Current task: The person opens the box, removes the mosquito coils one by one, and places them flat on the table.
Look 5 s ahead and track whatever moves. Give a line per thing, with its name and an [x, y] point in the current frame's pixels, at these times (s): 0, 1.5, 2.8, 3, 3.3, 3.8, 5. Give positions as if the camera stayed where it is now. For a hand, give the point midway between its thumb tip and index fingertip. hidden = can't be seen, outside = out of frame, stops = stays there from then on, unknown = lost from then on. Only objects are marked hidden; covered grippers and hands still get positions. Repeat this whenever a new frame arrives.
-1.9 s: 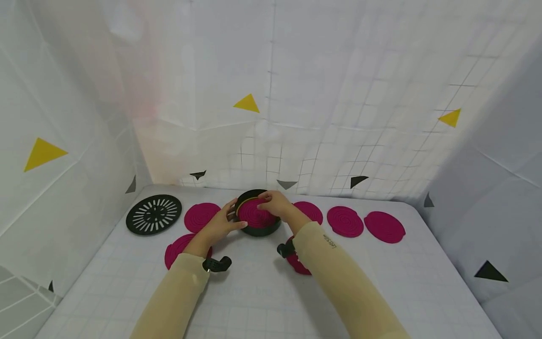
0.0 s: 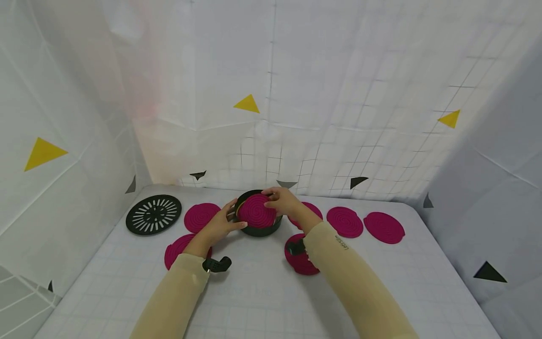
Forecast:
magenta mosquito coil: [258, 211] [272, 204] [316, 221] [324, 222] [337, 225] [349, 237] [357, 256]
right hand: [268, 200] [287, 193] [333, 209] [341, 211] [353, 214] [365, 224] [373, 246]

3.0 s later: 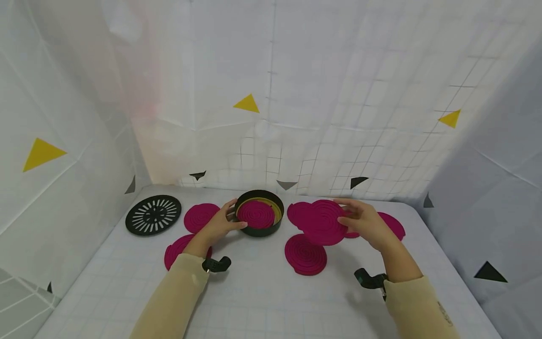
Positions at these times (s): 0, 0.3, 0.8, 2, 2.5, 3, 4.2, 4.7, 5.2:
magenta mosquito coil: [324, 222] [338, 226] [349, 238] [357, 256] [357, 258] stops
right hand: [341, 211] [354, 214] [365, 225] [374, 246] [376, 250] stops

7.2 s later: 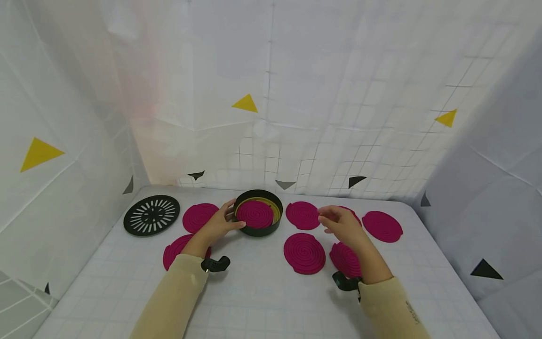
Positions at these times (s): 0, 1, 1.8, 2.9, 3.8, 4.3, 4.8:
right hand: [324, 216] [292, 205] [275, 202] [264, 203] [261, 205] [261, 202] [262, 199]

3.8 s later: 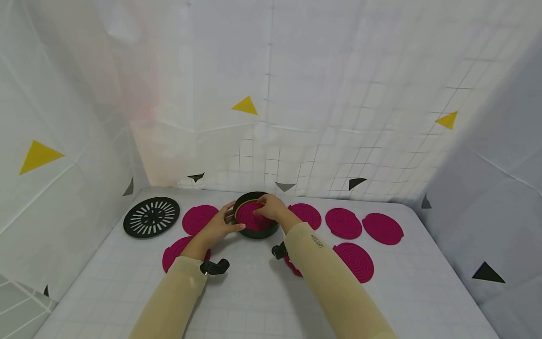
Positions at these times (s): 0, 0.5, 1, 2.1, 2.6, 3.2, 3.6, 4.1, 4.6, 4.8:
magenta mosquito coil: [254, 216] [254, 215] [253, 213] [251, 211] [250, 210] [256, 206] [262, 206] [278, 206] [297, 209] [304, 210]
right hand: [261, 207] [260, 204] [261, 200] [256, 200] [257, 200] [263, 194] [271, 193] [288, 193] [309, 195] [317, 197]

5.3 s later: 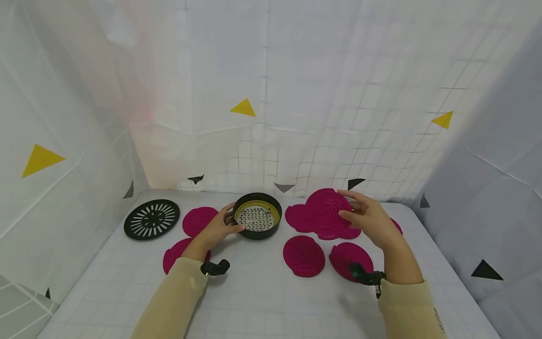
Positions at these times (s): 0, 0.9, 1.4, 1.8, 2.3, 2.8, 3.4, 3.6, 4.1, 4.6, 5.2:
magenta mosquito coil: [328, 213] [364, 240] [388, 249] [397, 256] [399, 259] [400, 263] stops
right hand: [343, 202] [379, 229] [405, 238] [414, 245] [415, 249] [419, 256] [422, 261] [422, 262] [422, 263] [422, 261] [420, 252]

